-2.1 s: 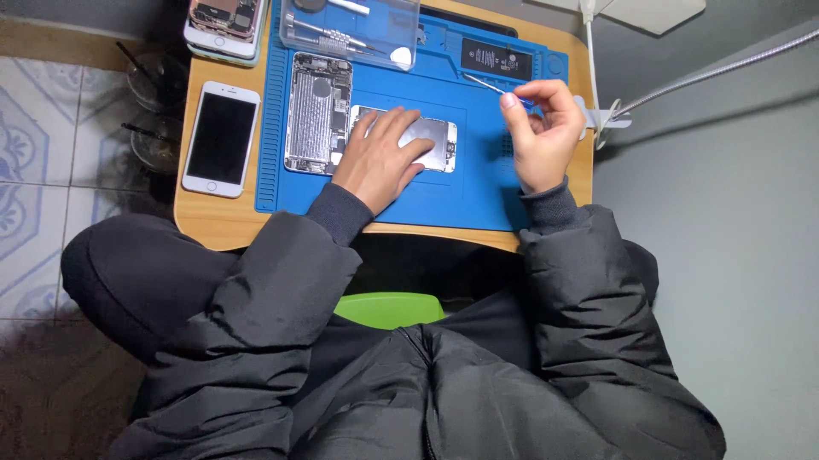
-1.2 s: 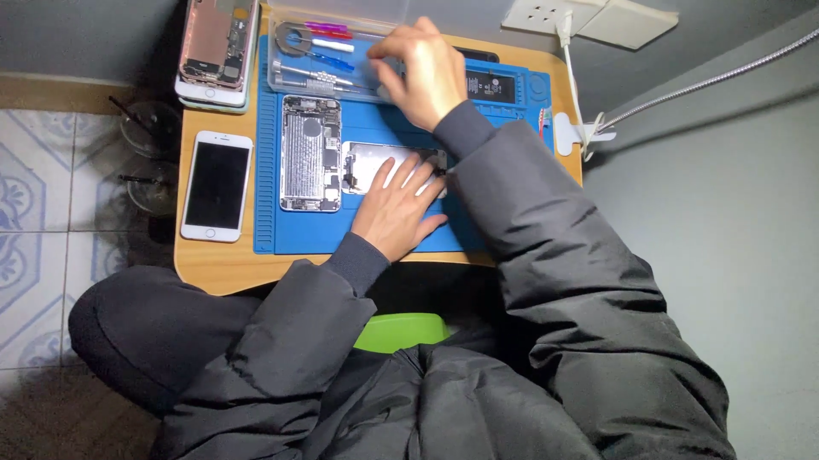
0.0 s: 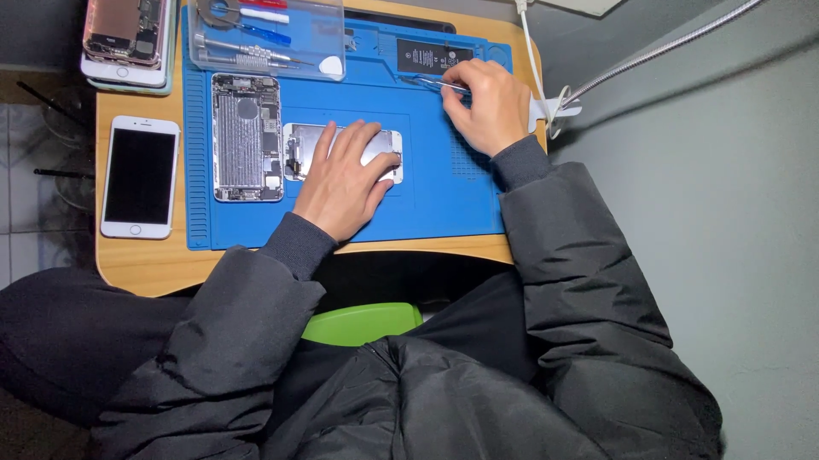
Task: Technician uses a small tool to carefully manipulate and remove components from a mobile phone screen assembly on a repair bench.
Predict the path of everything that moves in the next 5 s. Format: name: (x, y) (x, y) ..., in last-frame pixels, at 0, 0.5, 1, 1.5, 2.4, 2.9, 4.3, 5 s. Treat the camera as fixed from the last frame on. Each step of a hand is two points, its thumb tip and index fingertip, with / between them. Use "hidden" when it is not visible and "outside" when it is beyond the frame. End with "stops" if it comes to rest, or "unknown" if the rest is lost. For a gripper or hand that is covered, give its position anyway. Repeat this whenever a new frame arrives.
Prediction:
metal tweezers: (444, 86) (441, 108) (427, 156) (432, 161) (439, 150) (435, 156) hidden (482, 118)
small metal bracket: (407, 79) (405, 97) (397, 152) stops
left hand: (389, 180)/(393, 165) (393, 165)/(382, 129) (391, 165)/(386, 134) (394, 190)/(385, 166) (398, 189)/(394, 165) (397, 190)/(392, 165) (388, 179)/(382, 174) (382, 178)/(384, 160)
right hand: (449, 85)/(449, 85) (448, 109)/(445, 113) (425, 161)/(416, 158) (439, 162)/(432, 161) (442, 152)/(436, 150) (435, 154)/(432, 154) (542, 129)/(523, 66) (464, 125)/(467, 132)

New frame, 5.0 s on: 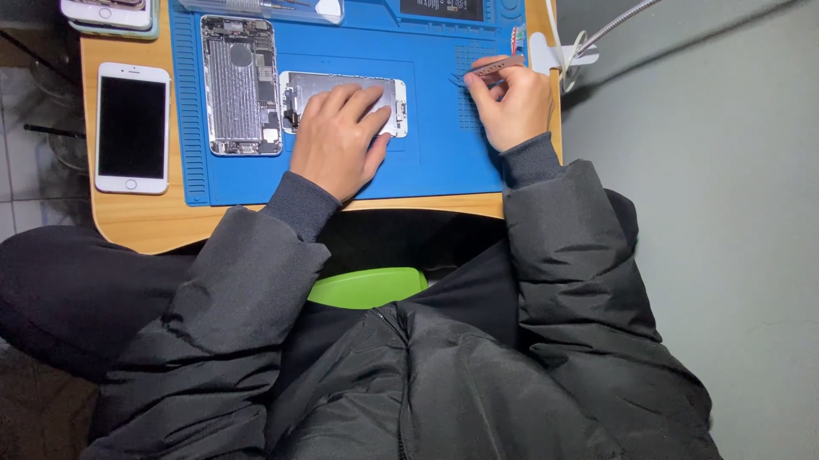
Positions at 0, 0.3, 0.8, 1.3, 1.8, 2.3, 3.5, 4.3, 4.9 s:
metal tweezers: (490, 68) (524, 35) (519, 16) (516, 17) (514, 19) (516, 16) (511, 22) (507, 22) (519, 2)
right hand: (471, 76)/(474, 83) (500, 36)/(495, 42) (495, 22)/(494, 27) (495, 20)/(493, 30) (493, 23)/(491, 30) (500, 27)/(522, 60) (496, 27)/(491, 24) (497, 25)/(491, 20) (501, 15)/(500, 17)

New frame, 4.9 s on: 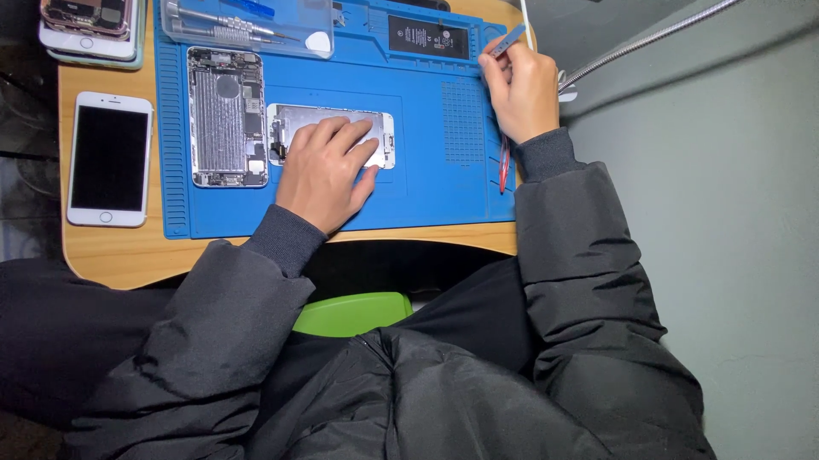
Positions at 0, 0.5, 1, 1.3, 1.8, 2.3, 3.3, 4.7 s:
metal tweezers: (503, 45) (486, 47) (483, 48) (484, 48) (482, 49) (482, 50) (497, 67) (493, 67)
right hand: (486, 56)/(485, 58) (475, 54)/(475, 62) (473, 56)/(471, 61) (472, 55)/(471, 61) (470, 56)/(469, 61) (470, 56)/(468, 63) stops

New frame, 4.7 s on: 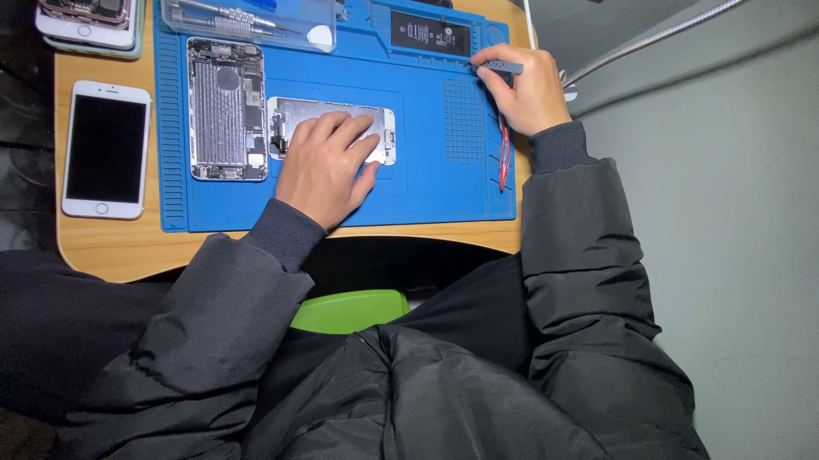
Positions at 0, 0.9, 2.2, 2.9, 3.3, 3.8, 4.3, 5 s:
metal tweezers: (495, 65) (438, 135) (436, 137) (429, 153) (429, 152) (434, 149) (432, 152) (429, 153)
right hand: (480, 66)/(474, 64) (418, 134)/(412, 136) (416, 135)/(412, 148) (417, 143)/(401, 142) (415, 141)/(399, 140) (418, 137)/(411, 143) (417, 140)/(401, 140) (412, 143)/(399, 142)

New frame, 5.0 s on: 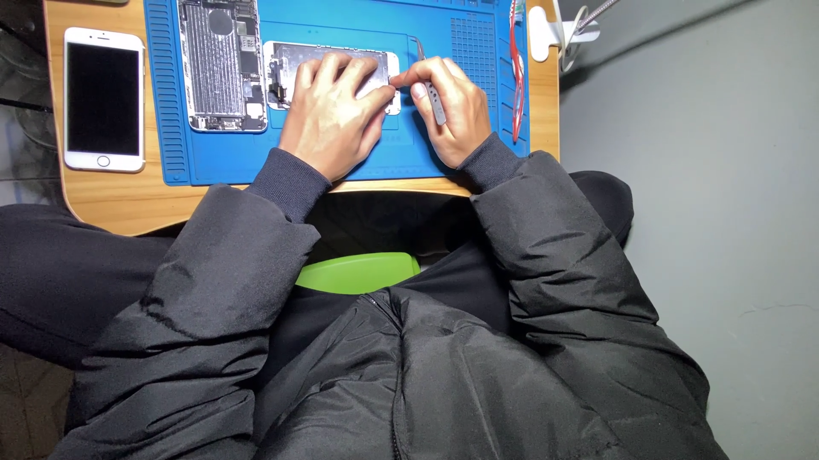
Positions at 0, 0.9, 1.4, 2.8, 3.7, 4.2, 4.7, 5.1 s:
blue-handled screwdriver: hidden hidden hidden hidden outside outside (437, 35) (425, 52)
metal tweezers: (433, 93) (430, 93) (478, 60) (503, 43) (479, 14) stops
left hand: (381, 106)/(387, 91) (389, 117)/(387, 92) (388, 117)/(384, 94) (389, 112)/(390, 83) (373, 127)/(368, 95) (383, 110)/(389, 80) stops
right hand: (415, 83)/(402, 85) (415, 84)/(401, 82) (462, 46)/(458, 10) (495, 32)/(495, 25) outside outside (425, 46)/(443, 22) (409, 67)/(441, 39)

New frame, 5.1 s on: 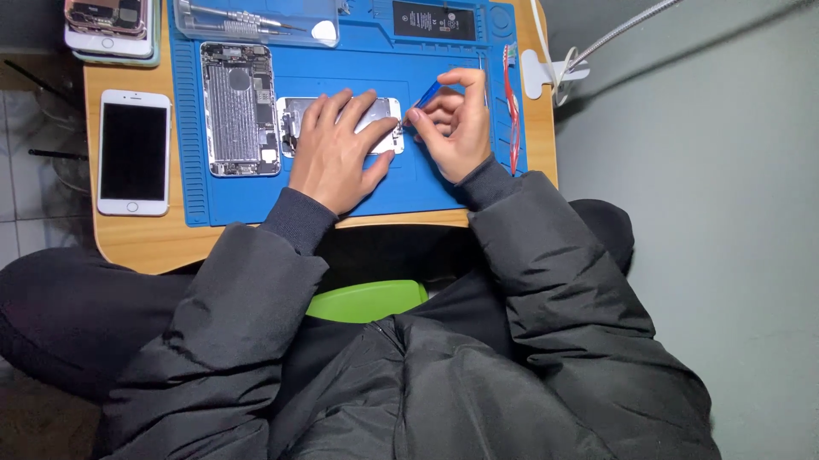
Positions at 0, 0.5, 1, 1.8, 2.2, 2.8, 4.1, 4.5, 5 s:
blue-handled screwdriver: (425, 98) (421, 100) (424, 97) (420, 102) (419, 103) (420, 102) (416, 107) (413, 108) (403, 111)
left hand: (391, 149)/(394, 121) (391, 150)/(393, 121) (391, 142)/(393, 122) (393, 135)/(392, 120) (389, 133)/(392, 121) (384, 133)/(394, 120) (399, 149)/(392, 122) stops
right hand: (411, 112)/(439, 86) (409, 112)/(435, 86) (411, 108)/(439, 86) (402, 116)/(434, 91) (401, 117)/(435, 92) (402, 116)/(435, 92) (404, 117)/(429, 94) (402, 120)/(425, 95) (402, 115)/(414, 99)

